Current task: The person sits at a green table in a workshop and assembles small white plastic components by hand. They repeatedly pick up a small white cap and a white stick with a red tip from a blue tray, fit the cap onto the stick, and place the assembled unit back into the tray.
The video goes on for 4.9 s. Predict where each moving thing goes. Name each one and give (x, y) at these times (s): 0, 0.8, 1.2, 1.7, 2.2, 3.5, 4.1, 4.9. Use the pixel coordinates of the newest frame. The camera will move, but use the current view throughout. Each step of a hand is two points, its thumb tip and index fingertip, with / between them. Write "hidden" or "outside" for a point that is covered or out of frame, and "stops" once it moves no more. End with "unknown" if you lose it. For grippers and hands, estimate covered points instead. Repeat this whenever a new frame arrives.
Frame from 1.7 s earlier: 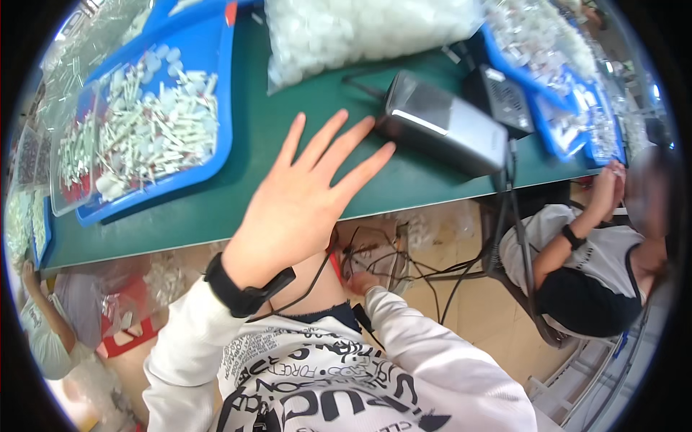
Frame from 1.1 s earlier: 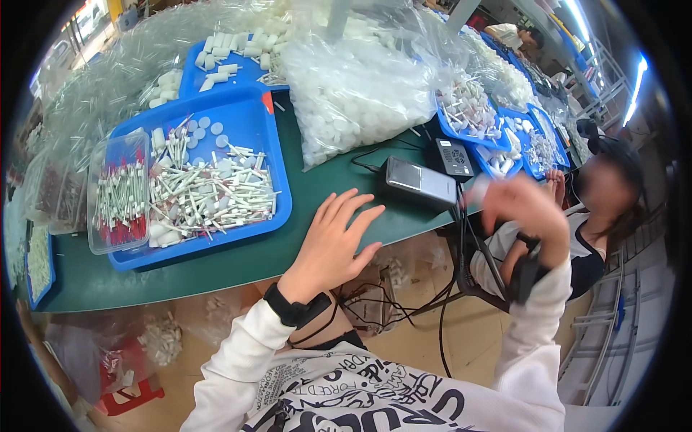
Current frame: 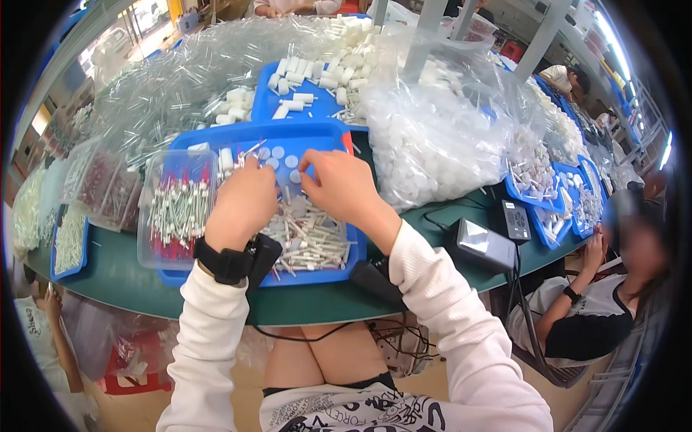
white stick with round cap fitted: hidden (331, 157) (346, 137) hidden hidden hidden hidden hidden
white stick with red tip: hidden hidden hidden hidden hidden (305, 130) (302, 154) (289, 158)
left hand: (270, 192)/(265, 176) (279, 172)/(279, 161) (313, 203)/(307, 189) (292, 187)/(286, 168) (215, 216)/(218, 197) (304, 151)/(307, 152) (304, 160)/(313, 154) (290, 151)/(298, 153)
right hand: (305, 174)/(305, 168) (331, 151)/(331, 154) (348, 144)/(339, 143) (612, 126)/(600, 108) (554, 175)/(556, 176) (330, 166)/(331, 165) (341, 156)/(331, 152) (326, 200)/(339, 196)

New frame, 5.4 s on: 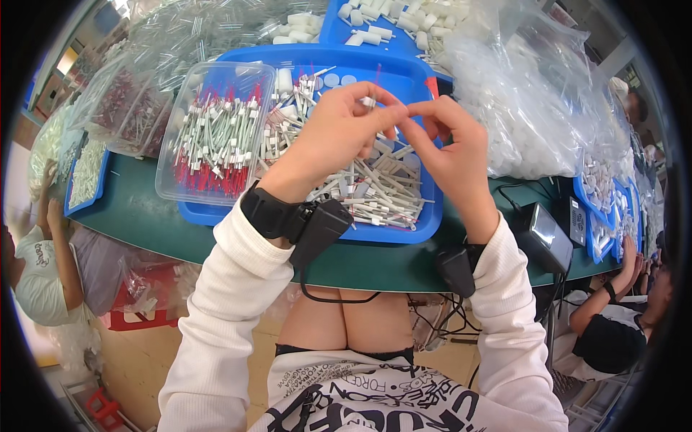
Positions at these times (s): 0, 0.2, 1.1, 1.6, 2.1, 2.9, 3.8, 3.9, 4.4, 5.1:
white stick with red tip: (369, 104) (354, 91) (387, 110) (392, 114) (394, 120) (461, 137) hidden hidden hidden hidden
short white tube sleeve: (398, 130) (400, 114) (414, 128) (414, 128) (414, 128) (414, 128) hidden hidden hidden hidden
round white cap: hidden hidden (427, 102) (416, 112) (408, 123) (480, 119) hidden hidden hidden hidden
white stick with red tip: hidden hidden hidden hidden hidden hidden hidden hidden (372, 108) (384, 68)
left hand: (400, 106)/(396, 104) (384, 89)/(384, 92) (399, 108)/(400, 102) (389, 123)/(398, 92) (372, 133)/(375, 128) (395, 144)/(408, 124) (396, 127)/(397, 116) (390, 117)/(386, 114) (375, 114)/(369, 84) (380, 77)/(392, 63)
right hand: (402, 126)/(408, 116) (407, 141)/(414, 127) (430, 117)/(425, 87) (419, 125)/(414, 99) (412, 132)/(408, 113) (482, 119)/(471, 85) (440, 123)/(438, 101) (427, 151)/(422, 149) (406, 199)/(404, 185) (434, 99)/(436, 98)

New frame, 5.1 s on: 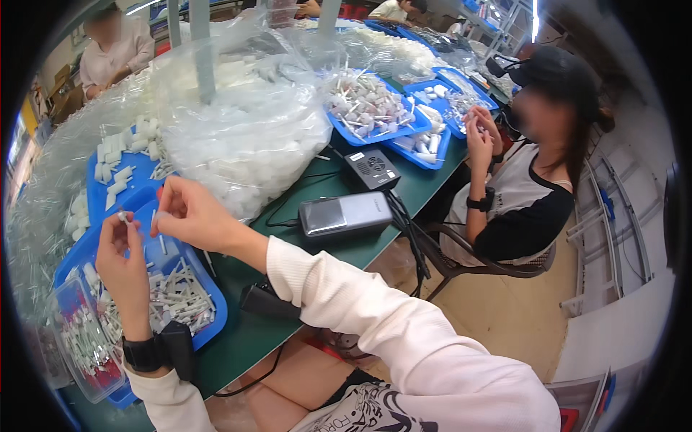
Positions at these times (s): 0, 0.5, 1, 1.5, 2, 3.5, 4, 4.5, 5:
white stick with red tip: (124, 218) hidden hidden hidden hidden hidden hidden (161, 240) (162, 251)
round white cap: (155, 217) (161, 215) (167, 213) (174, 211) (176, 212) (178, 219) (174, 223) (175, 223) (171, 242)
left hand: (127, 227)/(126, 209) (157, 227)/(164, 225) (152, 226)/(159, 224) (158, 223)/(164, 221) (166, 228)/(169, 228) (165, 239)/(167, 234) (164, 238)/(166, 237) (157, 253)/(143, 218) (156, 262)/(155, 254)
right hand: (155, 218)/(158, 213) (160, 196)/(150, 181) (165, 206)/(163, 190) (174, 224)/(165, 202) (177, 226)/(167, 203) (182, 234)/(168, 213) (180, 233)/(167, 216) (179, 238)/(170, 217) (177, 254)/(166, 236)

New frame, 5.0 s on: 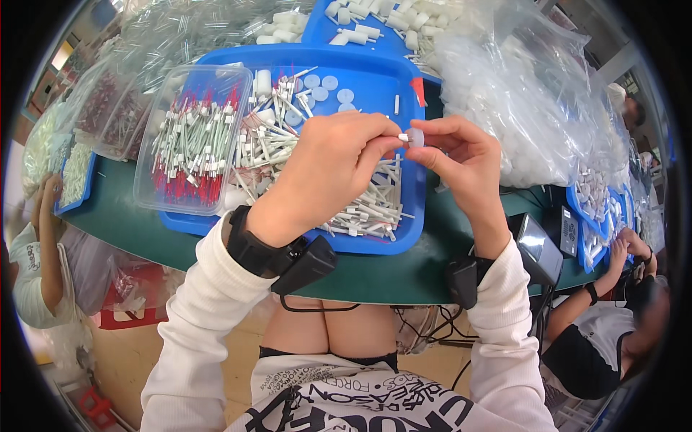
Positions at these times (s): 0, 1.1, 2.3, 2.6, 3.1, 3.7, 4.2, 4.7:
white stick with red tip: (401, 137) (449, 171) hidden hidden hidden hidden hidden hidden
round white cap: (415, 137) (463, 150) hidden hidden hidden hidden hidden hidden
round white cap: hidden hidden (388, 112) (404, 131) (405, 126) (408, 120) (404, 123) (402, 125)
left hand: (388, 140)/(394, 133) (371, 167)/(372, 156) (359, 103)/(364, 97) (369, 106)/(367, 106) (361, 100)/(371, 106) (382, 125)/(382, 126) (369, 119)/(368, 117) (371, 119)/(374, 116)
right hand: (412, 154)/(413, 128) (470, 158)/(462, 136) (395, 135)/(388, 92) (413, 141)/(401, 92) (397, 156)/(381, 108) (416, 127)/(414, 89) (405, 138)/(400, 107) (403, 139)/(401, 110)

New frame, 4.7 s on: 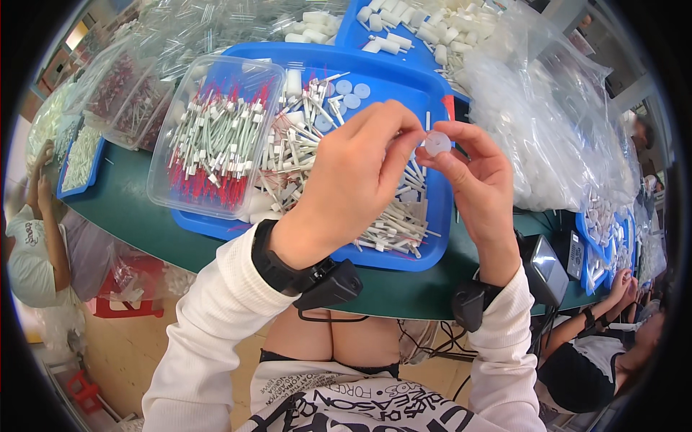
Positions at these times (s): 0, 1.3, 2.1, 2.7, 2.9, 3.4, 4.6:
white stick with red tip: hidden (409, 146) (412, 160) (459, 162) (457, 198) hidden hidden
round white cap: (437, 144) (433, 150) (418, 160) (484, 144) (473, 181) hidden hidden
left hand: (410, 135)/(413, 132) (399, 154)/(405, 140) (383, 170)/(401, 156) (371, 135)/(377, 119) (382, 160)/(389, 149) (366, 138)/(373, 120) (400, 131)/(400, 133)
right hand: (438, 158)/(437, 127) (432, 166)/(439, 134) (417, 172)/(418, 154) (482, 159)/(478, 136) (491, 188)/(473, 162) (431, 172)/(429, 161) (454, 126)/(447, 104)

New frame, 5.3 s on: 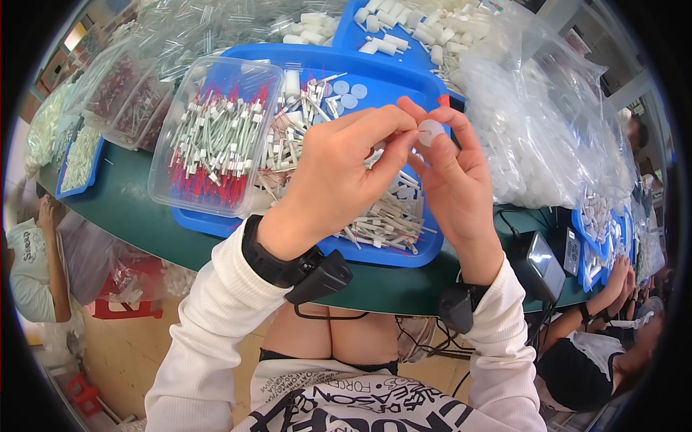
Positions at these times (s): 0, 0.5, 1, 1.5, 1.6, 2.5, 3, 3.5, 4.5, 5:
white stick with red tip: (416, 132) (410, 134) (404, 137) (408, 144) (409, 145) (456, 188) hidden hidden hidden hidden
round white cap: (430, 133) (421, 142) (419, 137) (419, 144) (418, 145) (462, 173) hidden hidden hidden hidden
white stick with red tip: hidden hidden hidden hidden hidden hidden hidden hidden (382, 91) (386, 126)
round white cap: hidden hidden hidden hidden hidden hidden hidden (382, 109) (391, 108) (451, 134)
left hand: (406, 137)/(408, 130) (392, 149)/(415, 114) (384, 140)/(394, 133) (369, 154)/(397, 140) (372, 153)/(399, 139) (377, 164)/(384, 150) (383, 144)/(390, 130) (372, 106)/(373, 91) (394, 120)/(396, 100) (385, 130)/(395, 116)
right hand: (435, 137)/(428, 112) (412, 156)/(422, 130) (418, 152)/(421, 126) (418, 158)/(417, 131) (416, 157)/(416, 132) (482, 180)/(472, 160) (399, 184)/(399, 165) (387, 124)/(393, 86) (396, 135)/(409, 123) (461, 132)/(449, 108)

